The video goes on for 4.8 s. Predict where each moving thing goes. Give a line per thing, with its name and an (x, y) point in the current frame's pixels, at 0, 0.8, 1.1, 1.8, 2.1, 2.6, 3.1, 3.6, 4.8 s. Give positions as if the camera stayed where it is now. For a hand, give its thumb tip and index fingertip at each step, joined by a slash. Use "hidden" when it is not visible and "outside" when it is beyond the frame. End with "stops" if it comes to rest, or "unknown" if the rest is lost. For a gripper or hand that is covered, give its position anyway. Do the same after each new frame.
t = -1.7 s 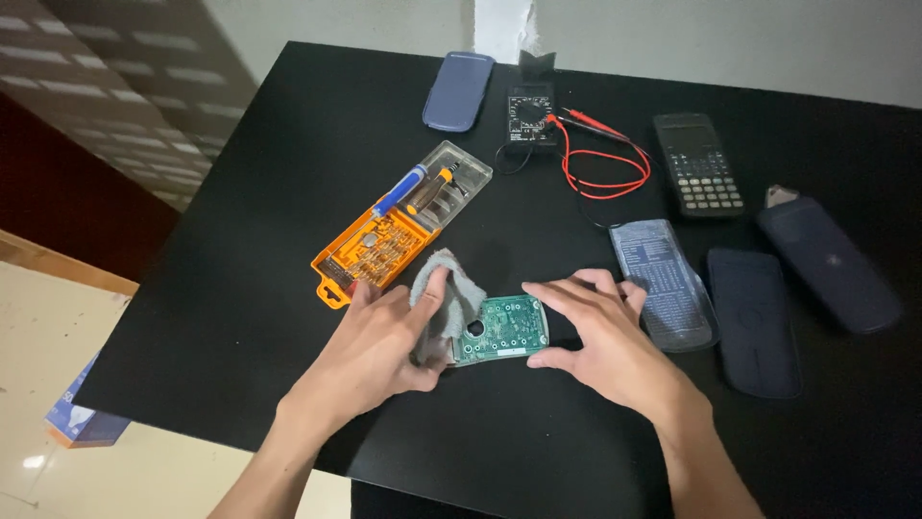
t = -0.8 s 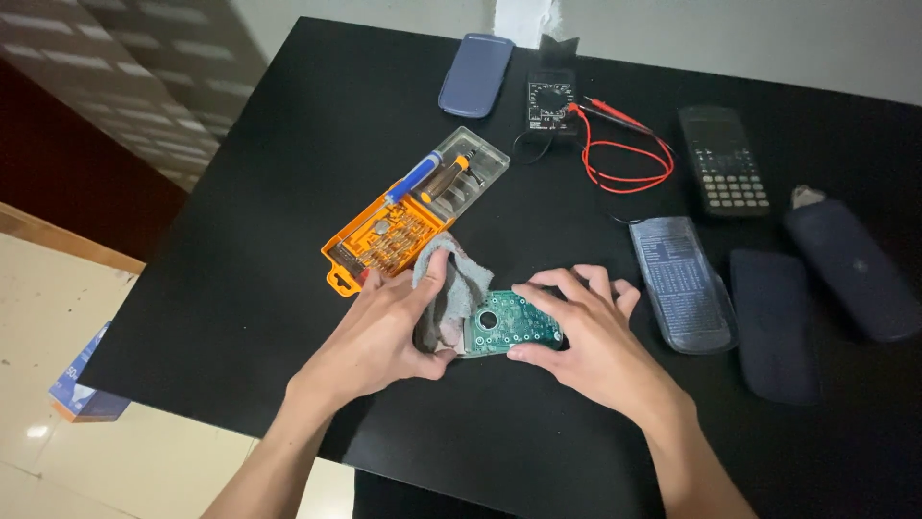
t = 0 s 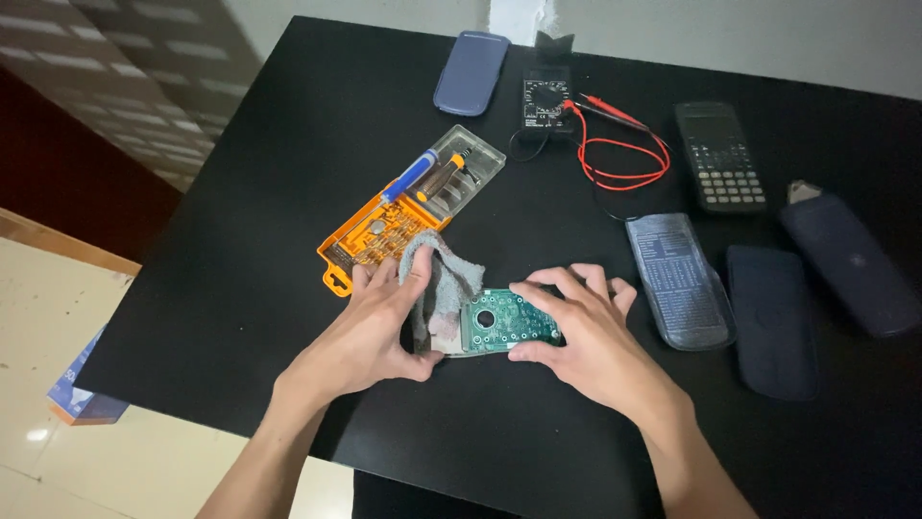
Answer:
gray cleaning cloth: (445, 287) (441, 278) (400, 250) (445, 292) (456, 310) (433, 311) (519, 310) (495, 284) (535, 298)
opened calculator with green circuit board: (487, 323) (489, 323) (486, 323) (490, 324) (491, 324) (489, 325) (465, 315) (465, 315) (509, 328)
left hand: (431, 368)/(434, 259) (439, 364)/(425, 238) (420, 309)/(384, 221) (439, 322)/(449, 298) (445, 341)/(450, 313) (433, 354)/(444, 313) (516, 371)/(523, 281) (517, 333)/(516, 275) (505, 325)/(526, 324)
right hand: (512, 352)/(511, 295) (513, 355)/(510, 293) (512, 356)/(511, 292) (529, 361)/(531, 292) (529, 361)/(532, 298) (528, 355)/(532, 271) (536, 326)/(530, 325) (516, 342)/(521, 349) (556, 356)/(549, 294)

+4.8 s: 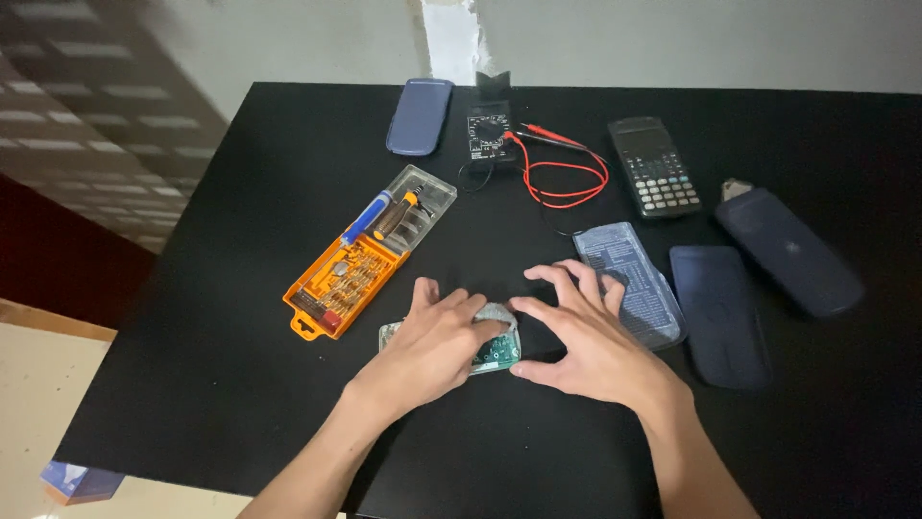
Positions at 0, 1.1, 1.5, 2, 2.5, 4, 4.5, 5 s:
gray cleaning cloth: (494, 317) (496, 346) (488, 315) (487, 321) (482, 331) (496, 327) (499, 345) (501, 353)
opened calculator with green circuit board: (475, 349) (453, 333) (473, 352) (474, 352) (469, 351) (472, 349) (451, 335) (454, 336)
left hand: (468, 346)/(489, 343) (471, 372)/(501, 369) (473, 350)/(494, 323) (467, 350)/(486, 330) (458, 349)/(468, 349) (470, 347)/(490, 347) (470, 362)/(481, 371) (462, 365)/(473, 380)

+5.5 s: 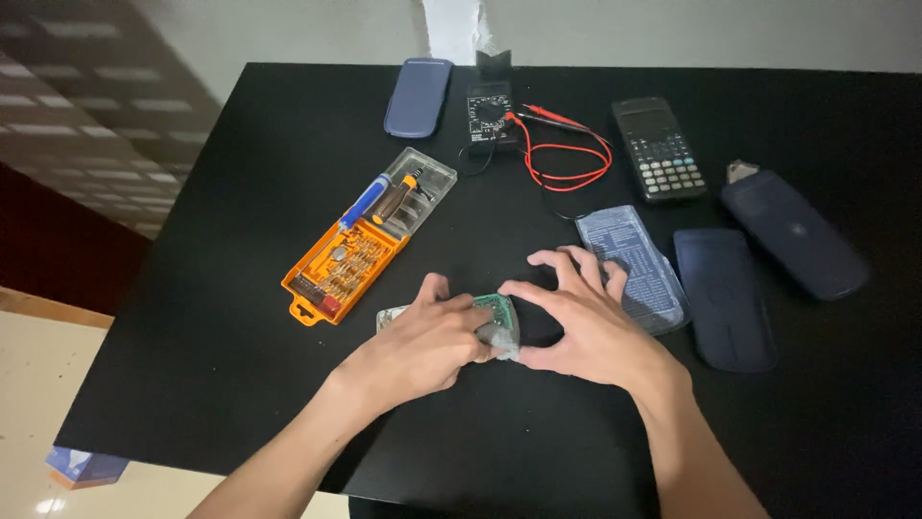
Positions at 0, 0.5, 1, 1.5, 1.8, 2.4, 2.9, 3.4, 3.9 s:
gray cleaning cloth: (500, 340) (474, 346) (487, 338) (502, 319) (492, 335) (484, 339) (472, 349) (467, 350) (465, 341)
left hand: (461, 352)/(480, 361) (447, 365)/(471, 358) (451, 350)/(457, 364) (481, 341)/(470, 350) (478, 365)/(462, 374) (479, 367)/(472, 381) (468, 373)/(466, 380) (464, 380)/(463, 378) (456, 376)/(448, 384)
right hand: (522, 355)/(502, 291) (509, 362)/(493, 292) (507, 356)/(494, 290) (504, 358)/(500, 293) (511, 357)/(504, 299) (501, 359)/(507, 308) stops

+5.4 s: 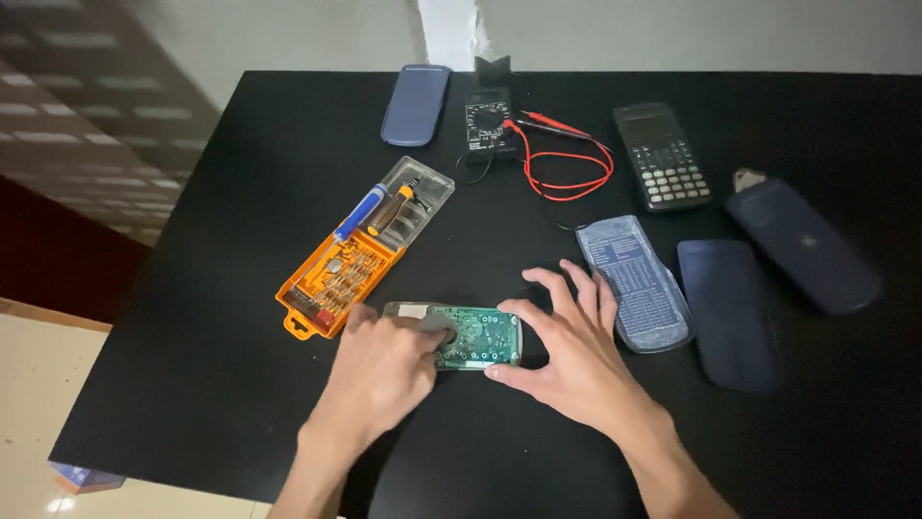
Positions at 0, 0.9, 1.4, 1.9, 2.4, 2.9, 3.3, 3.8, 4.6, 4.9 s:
gray cleaning cloth: (435, 327) (429, 316) (427, 339) (424, 365) (425, 363) (439, 352) (449, 349) (447, 371) (455, 348) (453, 330)
left hand: (417, 350)/(423, 367) (413, 344)/(406, 354) (413, 358)/(412, 373) (411, 396)/(416, 399) (417, 395)/(434, 375) (431, 374)/(439, 380) (443, 372)/(437, 384) (445, 398)/(439, 395) (449, 362)/(443, 371) (449, 353)/(432, 372)

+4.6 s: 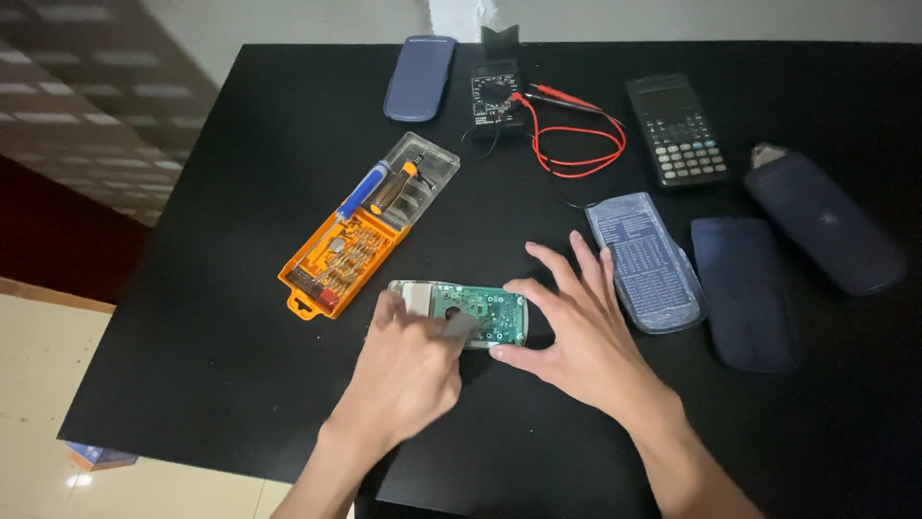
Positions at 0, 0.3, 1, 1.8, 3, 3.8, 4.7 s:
gray cleaning cloth: (460, 327) (458, 309) (462, 303) (460, 298) (459, 342) (509, 327) (505, 305)
left hand: (454, 341)/(448, 350) (454, 332)/(437, 352) (456, 327)/(443, 348) (456, 327)/(451, 339) (449, 362)/(446, 373) (476, 347)/(465, 356) (492, 328)/(471, 335)

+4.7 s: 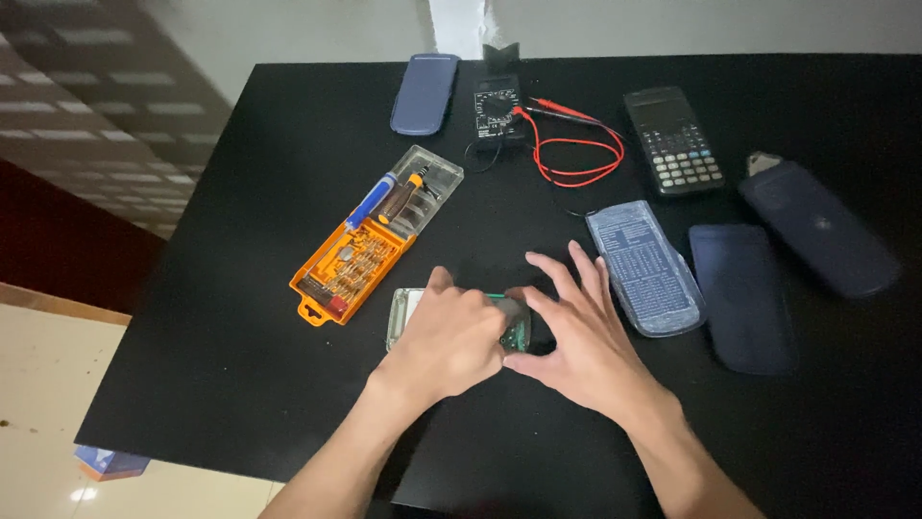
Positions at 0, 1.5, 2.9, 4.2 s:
gray cleaning cloth: (509, 313) (473, 343) (440, 316) (436, 349)
left hand: (496, 335)/(475, 342) (472, 377)/(461, 382) (438, 336)/(431, 352) (435, 372)/(424, 384)

